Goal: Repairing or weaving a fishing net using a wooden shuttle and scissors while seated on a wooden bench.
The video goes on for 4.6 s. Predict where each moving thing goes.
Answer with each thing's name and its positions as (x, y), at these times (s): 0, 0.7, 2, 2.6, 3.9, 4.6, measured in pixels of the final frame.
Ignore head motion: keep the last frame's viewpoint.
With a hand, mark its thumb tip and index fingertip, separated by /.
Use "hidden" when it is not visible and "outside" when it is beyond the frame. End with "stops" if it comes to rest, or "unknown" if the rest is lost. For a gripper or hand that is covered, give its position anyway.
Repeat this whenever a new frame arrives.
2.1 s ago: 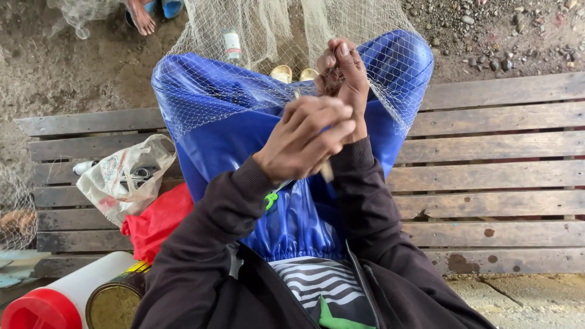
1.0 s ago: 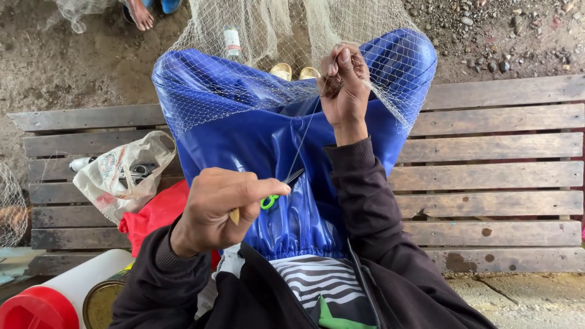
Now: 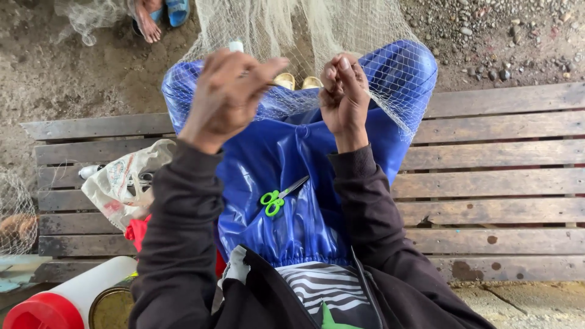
wooden netting shuttle: (247, 80) (314, 54) (290, 60) hidden hidden hidden
left hand: (268, 81)/(276, 62) (331, 57)/(329, 58) (328, 66)/(319, 64) (334, 6)/(333, 29) (262, 79)/(262, 64) (241, 172)/(257, 168)

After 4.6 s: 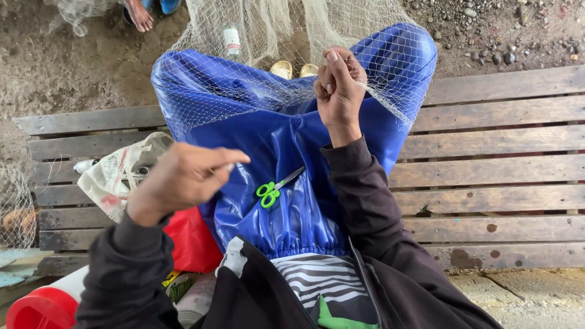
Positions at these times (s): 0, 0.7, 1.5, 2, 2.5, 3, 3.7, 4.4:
wooden netting shuttle: hidden (250, 186) (266, 113) (284, 37) (291, 32) (293, 36) (313, 159) hidden
left hand: (231, 168)/(247, 163) (275, 198)/(286, 186) (196, 105)/(202, 74) (301, 40)/(298, 46) (316, 41)/(316, 41) (321, 46)/(320, 45) (351, 168)/(371, 174) (286, 151)/(300, 143)
right hand: (331, 54)/(327, 57) (329, 70)/(323, 70) (344, 37)/(339, 24) (338, 49)/(340, 46) (340, 53)/(340, 47) (340, 55)/(341, 48) (336, 57)/(335, 52) (336, 60)/(333, 60)

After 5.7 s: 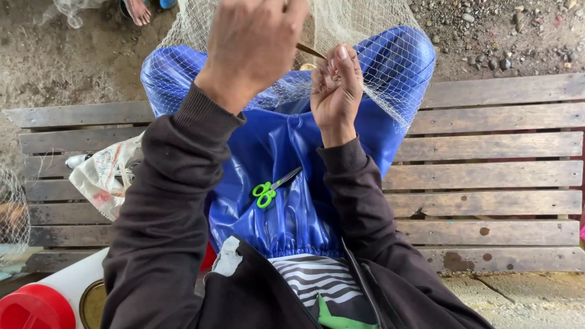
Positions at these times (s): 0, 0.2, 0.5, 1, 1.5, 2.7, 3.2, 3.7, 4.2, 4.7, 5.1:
wooden netting shuttle: (279, 37) (260, 33) (279, 25) (307, 33) (316, 35) (244, 89) (260, 83) (242, 60) (230, 68) (236, 83) (235, 95)
white fishing net: (294, 55) (292, 51) (287, 50) (284, 50) (282, 49) (294, 48) (293, 45) (293, 51) stops
left hand: (295, 18)/(299, 6) (328, 51)/(301, 21) (321, 29)/(300, 34) (339, 41)/(338, 35) (339, 45)/(349, 46) (304, 50)/(314, 66) (288, 63)/(308, 71) (260, 28)/(277, 35) (244, 35)/(260, 43) (254, 53)/(269, 64) (254, 73)/(272, 86)
right hand: (340, 48)/(341, 62) (340, 47)/(342, 59) (343, 49)/(341, 49) (343, 52)/(339, 49) (341, 55)/(339, 51) (336, 53)/(340, 66) (337, 54)/(339, 63) (344, 56)/(344, 56) (344, 53)/(345, 55) (346, 48)/(345, 52) (346, 45)/(344, 48)

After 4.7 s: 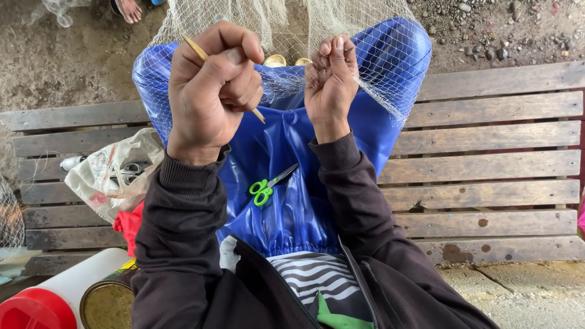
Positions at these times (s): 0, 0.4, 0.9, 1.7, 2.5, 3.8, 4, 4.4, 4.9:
wooden netting shuttle: (224, 80) (224, 93) (203, 85) (183, 115) hidden (292, 33) (302, 41) (299, 47) (303, 48)
left hand: (242, 49)/(257, 60) (243, 70)/(262, 82) (221, 62)/(233, 71) (192, 96)/(199, 100) (292, 162)/(306, 162) (313, 39)/(321, 38) (312, 47)/(324, 38) (311, 44)/(324, 39) (317, 47)/(323, 37)
right hand: (338, 41)/(338, 46) (339, 39)/(337, 42) (339, 41)/(337, 43) (340, 46)/(338, 46) (336, 49)/(338, 40) (348, 45)/(349, 41) stops

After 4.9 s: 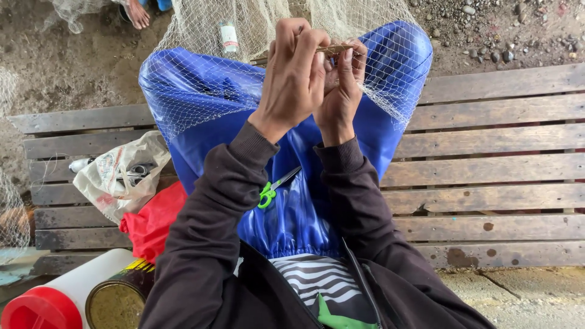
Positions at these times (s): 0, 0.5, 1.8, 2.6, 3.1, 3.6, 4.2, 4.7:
wooden netting shuttle: (305, 53) (312, 53) hidden (209, 166) (189, 123) (182, 120) (310, 181) (301, 133)
left hand: (319, 51)/(325, 41) (339, 52)/(347, 34) (275, 170)/(277, 146) (234, 150)/(257, 143) (207, 100)/(234, 94) (196, 98)/(222, 97) (342, 188)/(359, 169) (283, 142)/(290, 112)
right hand: (347, 54)/(350, 46) (348, 56)/(352, 46) (342, 57)/(340, 39) (339, 55)/(341, 55) (342, 54)/(342, 54) (342, 54)/(341, 55) (335, 59)/(344, 47) (341, 45)/(336, 47)

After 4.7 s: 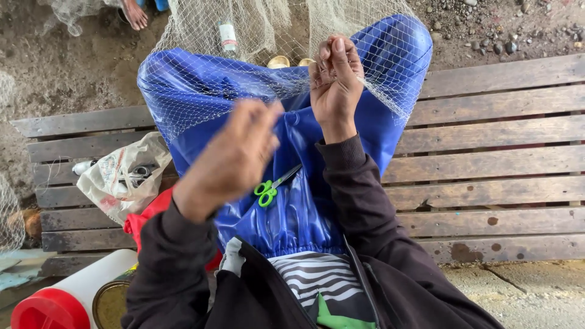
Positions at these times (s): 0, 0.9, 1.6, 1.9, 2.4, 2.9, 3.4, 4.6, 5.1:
wooden netting shuttle: (299, 133) (281, 40) (279, 31) (278, 26) (271, 23) (262, 19) hidden hidden (280, 54)
left hand: (281, 142)/(287, 112) (304, 38)/(307, 41) (405, 85)/(402, 85) (342, 48)/(335, 49) (387, 91)/(387, 63) outside/(259, 20) (179, 110)/(186, 91) (271, 97)/(277, 57) (308, 52)/(309, 50)
right hand: (338, 43)/(333, 44) (338, 44)/(337, 50) (332, 51)/(333, 42) (336, 53)/(340, 56) (333, 48)/(332, 47) (332, 50)/(331, 49) (333, 51)/(331, 50) (351, 51)/(342, 52) (357, 49)/(346, 51)

